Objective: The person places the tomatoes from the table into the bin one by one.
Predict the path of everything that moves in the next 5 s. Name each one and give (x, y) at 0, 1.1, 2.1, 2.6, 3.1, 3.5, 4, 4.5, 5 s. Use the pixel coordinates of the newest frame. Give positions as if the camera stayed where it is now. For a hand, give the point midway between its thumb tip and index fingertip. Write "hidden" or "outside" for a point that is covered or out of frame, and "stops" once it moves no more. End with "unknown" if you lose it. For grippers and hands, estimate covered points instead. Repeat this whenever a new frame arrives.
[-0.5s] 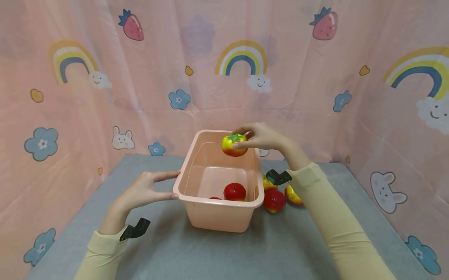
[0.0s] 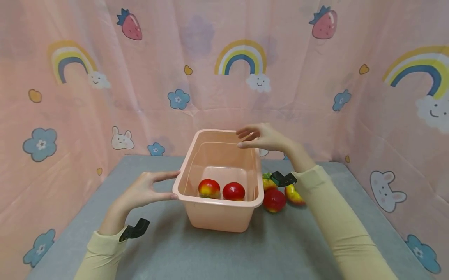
right hand: (244, 141) (273, 151) (290, 166) (295, 171) (301, 177) (304, 181) (305, 185) (304, 188) (303, 189)

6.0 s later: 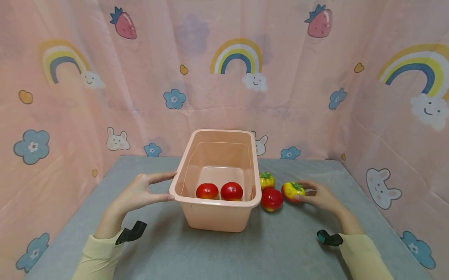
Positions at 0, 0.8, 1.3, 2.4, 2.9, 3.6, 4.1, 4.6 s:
red and yellow tomato: (293, 192) (295, 189) (295, 184) (289, 171) (285, 164) (280, 154) (270, 146) (259, 145)
right hand: (301, 188) (303, 185) (303, 181) (296, 168) (293, 162) (287, 152) (277, 145) (267, 143)

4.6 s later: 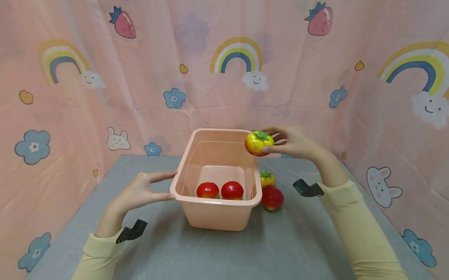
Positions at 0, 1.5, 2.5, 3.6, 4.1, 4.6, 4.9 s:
red and yellow tomato: (259, 144) (209, 166) stops
right hand: (267, 142) (246, 139) (265, 149) (279, 169) (283, 179) (284, 186) (283, 190)

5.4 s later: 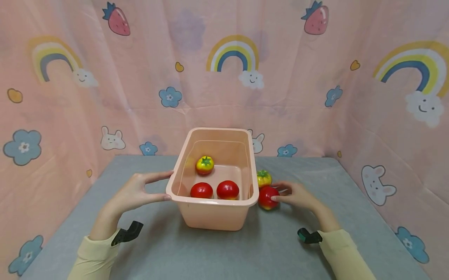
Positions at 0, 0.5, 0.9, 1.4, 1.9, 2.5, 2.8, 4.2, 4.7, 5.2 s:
red and yellow tomato: (269, 198) (269, 198) (269, 199) (269, 198) (267, 199) (269, 199) (271, 196) (279, 176) (278, 167) (276, 158)
right hand: (277, 192) (278, 193) (278, 193) (278, 193) (275, 194) (276, 194) (280, 191) (287, 172) (286, 163) (285, 154)

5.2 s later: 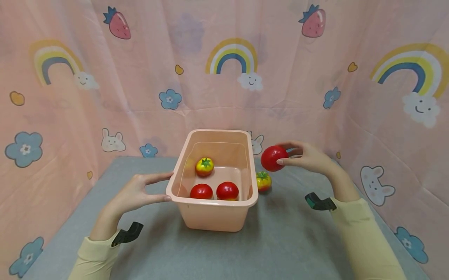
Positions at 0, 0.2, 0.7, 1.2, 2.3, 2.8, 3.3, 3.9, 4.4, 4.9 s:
red and yellow tomato: (274, 158) (272, 153) (264, 147) (253, 142) (217, 175) stops
right hand: (284, 155) (281, 150) (274, 145) (263, 139) (241, 135) (249, 136) (261, 141) (269, 150) (273, 156) (271, 164)

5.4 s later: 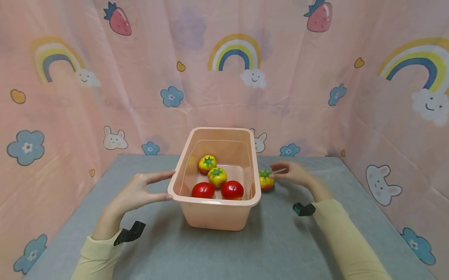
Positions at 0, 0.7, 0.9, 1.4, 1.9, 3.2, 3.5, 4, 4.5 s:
red and yellow tomato: (266, 180) (265, 180) (265, 180) (265, 180) (267, 181) (279, 178) (281, 176) (283, 172) (283, 167)
right hand: (275, 170) (271, 176) (270, 176) (270, 176) (273, 177) (286, 173) (288, 171) (289, 168) (289, 164)

